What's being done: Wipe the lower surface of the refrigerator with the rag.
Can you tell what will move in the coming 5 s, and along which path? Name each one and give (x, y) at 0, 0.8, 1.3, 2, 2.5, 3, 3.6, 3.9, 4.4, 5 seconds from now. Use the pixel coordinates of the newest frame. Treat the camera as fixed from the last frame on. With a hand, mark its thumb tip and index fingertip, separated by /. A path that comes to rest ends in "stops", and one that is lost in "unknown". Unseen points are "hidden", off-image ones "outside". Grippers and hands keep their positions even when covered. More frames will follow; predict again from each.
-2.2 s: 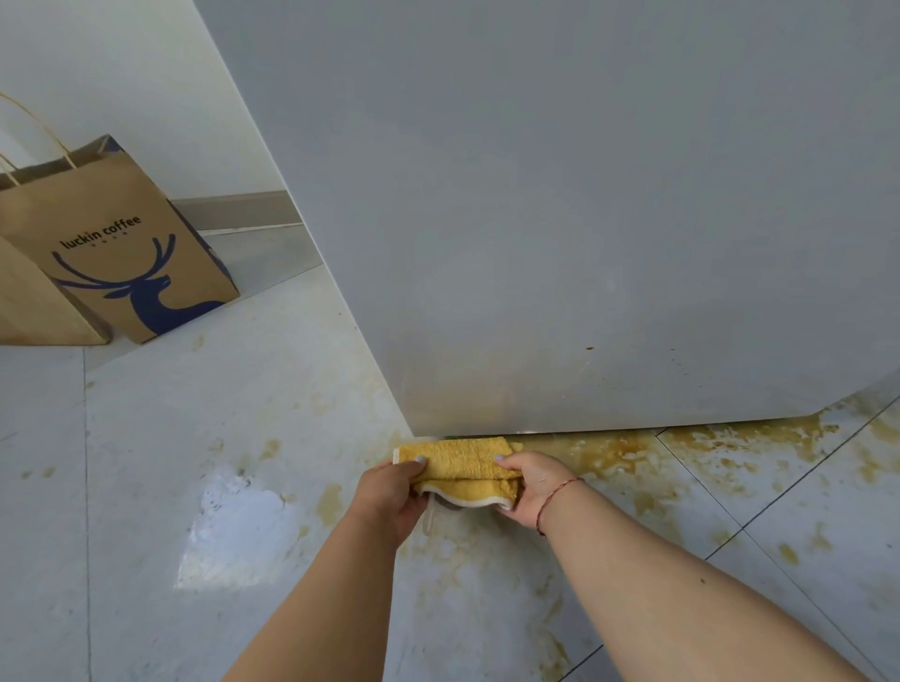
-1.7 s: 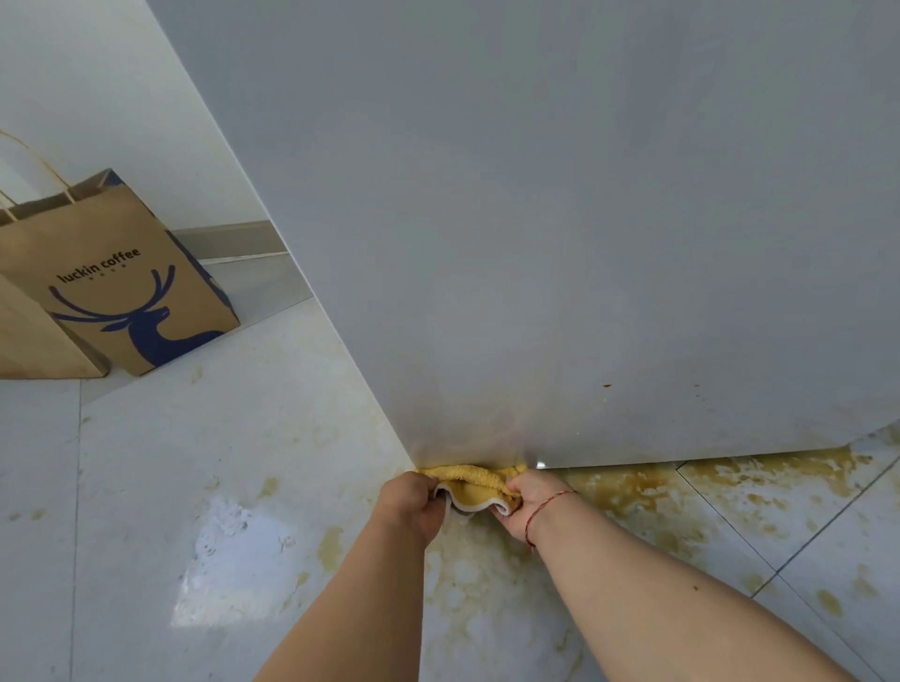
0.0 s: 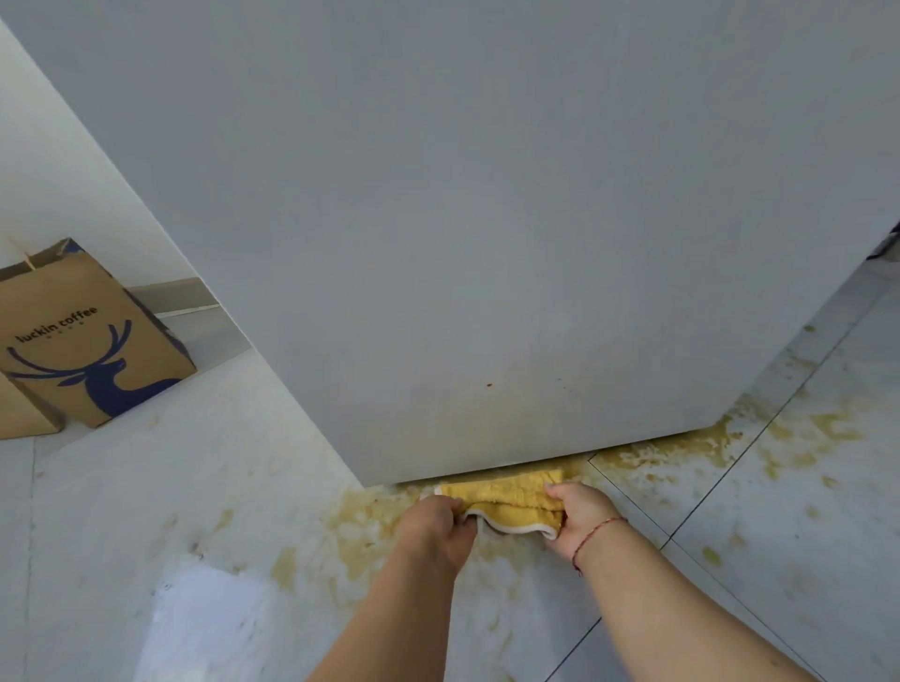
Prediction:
yellow rag with white trim: (503, 502) (518, 464) (528, 397) (572, 413) (508, 479) (506, 510) (521, 536) (529, 527) (549, 516) (633, 484)
left hand: (461, 513)/(466, 500) (476, 474)/(480, 464) (478, 423)/(483, 405) (486, 403)/(523, 401) (477, 434)/(500, 443) (450, 486)/(469, 503) (467, 529)/(479, 527) (476, 535)/(481, 501) (520, 519)/(481, 513) (612, 484)/(604, 486)
right hand: (540, 493)/(535, 488) (555, 468)/(554, 463) (568, 390)/(574, 382) (677, 376)/(638, 361) (564, 443)/(527, 497) (540, 475)/(536, 462) (561, 506)/(562, 483) (583, 507)/(556, 471) (582, 514)/(628, 491) (651, 475)/(650, 466)

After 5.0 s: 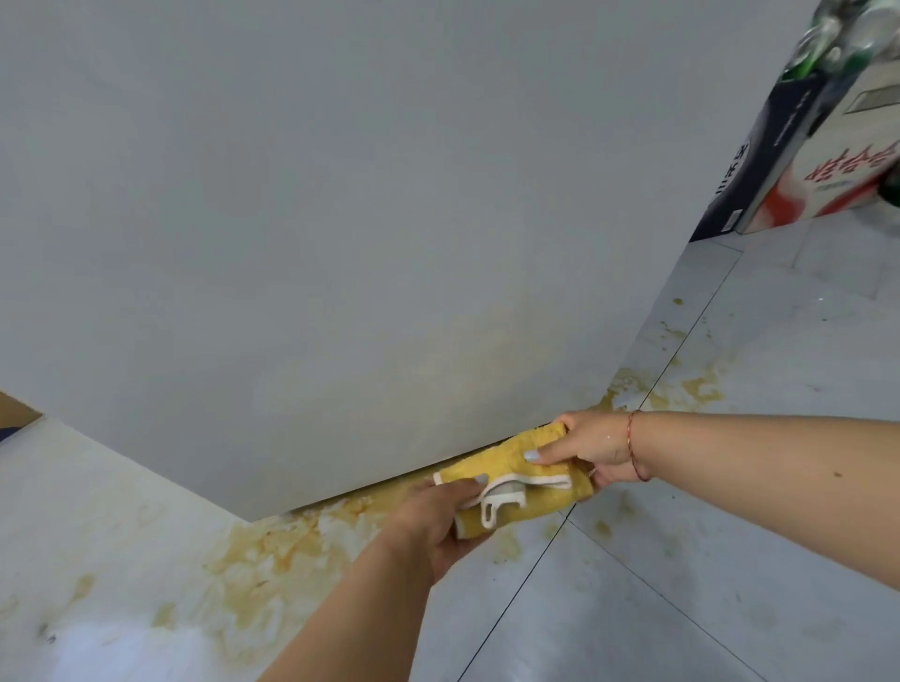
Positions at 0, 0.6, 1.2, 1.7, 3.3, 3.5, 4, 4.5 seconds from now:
yellow rag with white trim: (513, 480) (507, 460) (502, 440) (531, 369) (585, 412) (586, 405) (634, 335) (789, 125)
left hand: (491, 484)/(489, 486) (482, 475)/(480, 476) (474, 457)/(473, 454) (492, 392)/(493, 377) (558, 429)/(563, 417) (568, 421)/(563, 410) (600, 368)/(595, 355) (682, 218)/(682, 170)
right hand: (528, 468)/(529, 459) (539, 460)/(534, 456) (545, 444)/(534, 427) (571, 361)/(570, 352) (610, 423)/(604, 414) (618, 421)/(612, 402) (668, 346)/(662, 319) (821, 150)/(857, 72)

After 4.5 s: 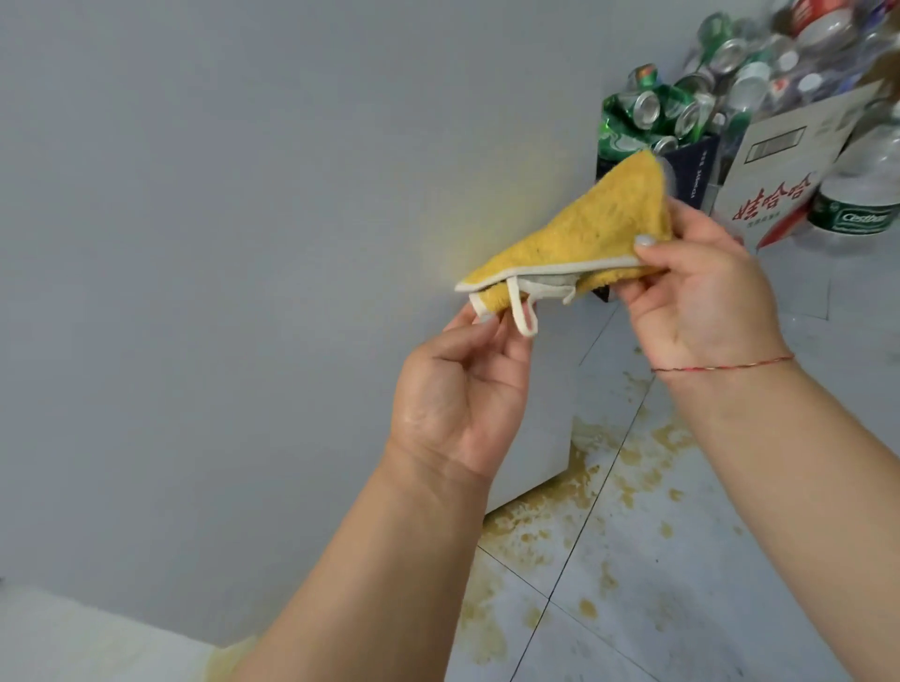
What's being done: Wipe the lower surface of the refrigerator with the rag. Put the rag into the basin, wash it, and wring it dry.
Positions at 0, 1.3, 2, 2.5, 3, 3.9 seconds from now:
yellow rag with white trim: (584, 242) outside outside hidden hidden hidden
left hand: (506, 332)/(512, 285) outside outside unknown
right hand: (627, 251)/(630, 194) (87, 467)/(68, 487) outside unknown

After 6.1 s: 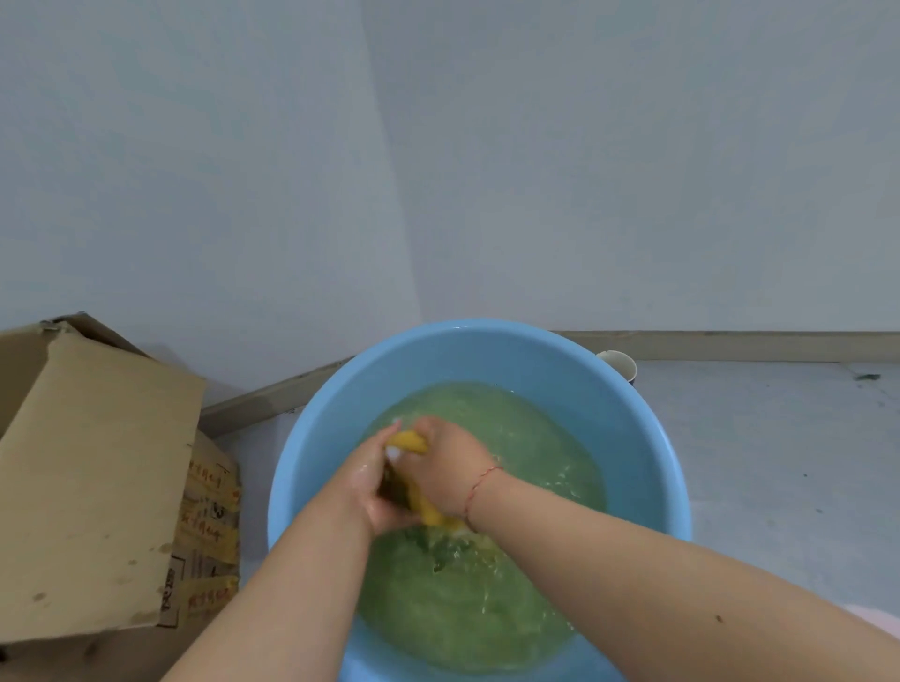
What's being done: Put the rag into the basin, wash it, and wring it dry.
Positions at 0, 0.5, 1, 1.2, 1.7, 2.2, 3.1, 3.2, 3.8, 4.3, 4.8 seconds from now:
yellow rag with white trim: (411, 478) (441, 460) (468, 474) (472, 398) (448, 435) (441, 443) (485, 413) (478, 461) (460, 465) (456, 414) (468, 418)
left hand: (410, 424)/(431, 439) (428, 404)/(454, 412) (470, 510)/(469, 427) (467, 433)/(459, 398) (410, 371)/(443, 374) (421, 369)/(428, 371) (426, 447)/(471, 363) (426, 455)/(476, 395) (470, 488)/(461, 481) (450, 322)/(509, 283) (480, 356)/(485, 339)
right hand: (395, 448)/(404, 439) (445, 406)/(471, 433) (480, 484)/(468, 462) (491, 402)/(475, 385) (414, 436)/(413, 450) (420, 468)/(424, 490) (474, 460)/(486, 453) (462, 504)/(479, 493) (494, 475)/(480, 445) unknown

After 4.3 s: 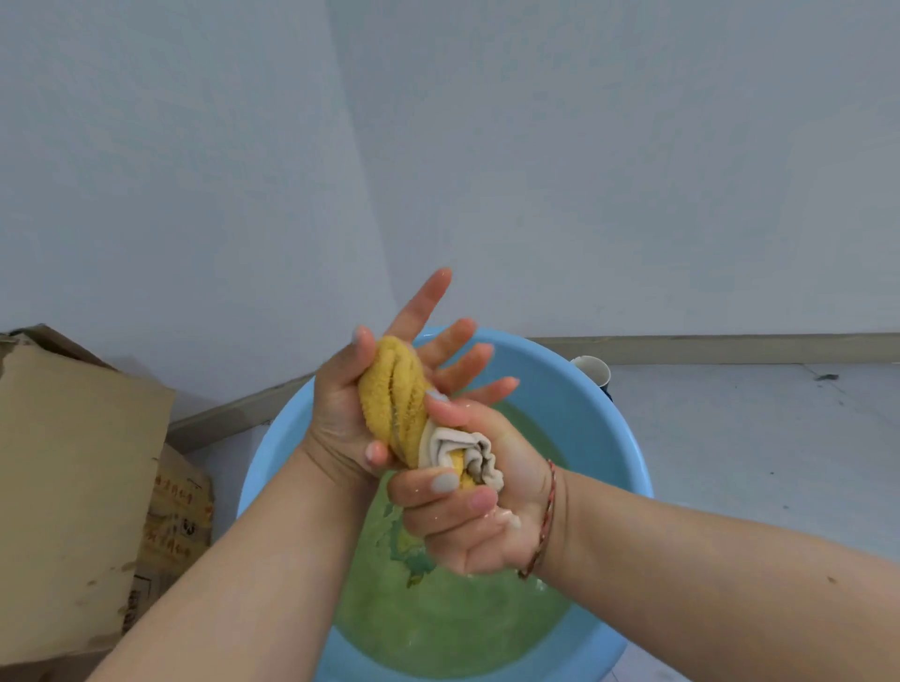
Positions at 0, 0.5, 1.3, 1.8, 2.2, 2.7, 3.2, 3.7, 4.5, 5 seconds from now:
yellow rag with white trim: (419, 418) (438, 424) (429, 438) (397, 418) (415, 426) (425, 408) (426, 380) (423, 375) (423, 382) (481, 296)
left hand: (409, 327)/(471, 289) (450, 362)/(455, 345) (429, 397)/(427, 422) (422, 432)/(418, 380) (415, 358)/(449, 371) (400, 360)/(392, 361) (422, 345)/(416, 370) (411, 330)/(427, 346) (386, 324)/(393, 328) (454, 333)/(437, 279)

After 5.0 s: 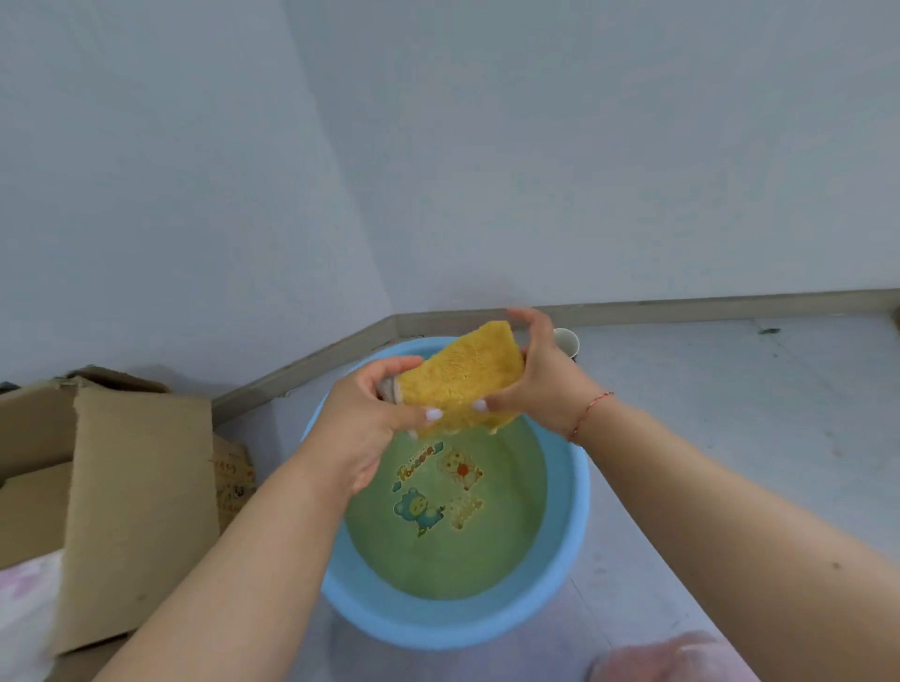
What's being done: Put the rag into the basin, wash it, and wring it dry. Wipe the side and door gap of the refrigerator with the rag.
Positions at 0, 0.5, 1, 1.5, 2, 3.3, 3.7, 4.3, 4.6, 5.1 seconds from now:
yellow rag with white trim: (461, 377) outside hidden hidden hidden hidden hidden hidden hidden hidden
left hand: (442, 422)/(427, 366) outside unknown
right hand: (470, 402)/(502, 315) outside unknown

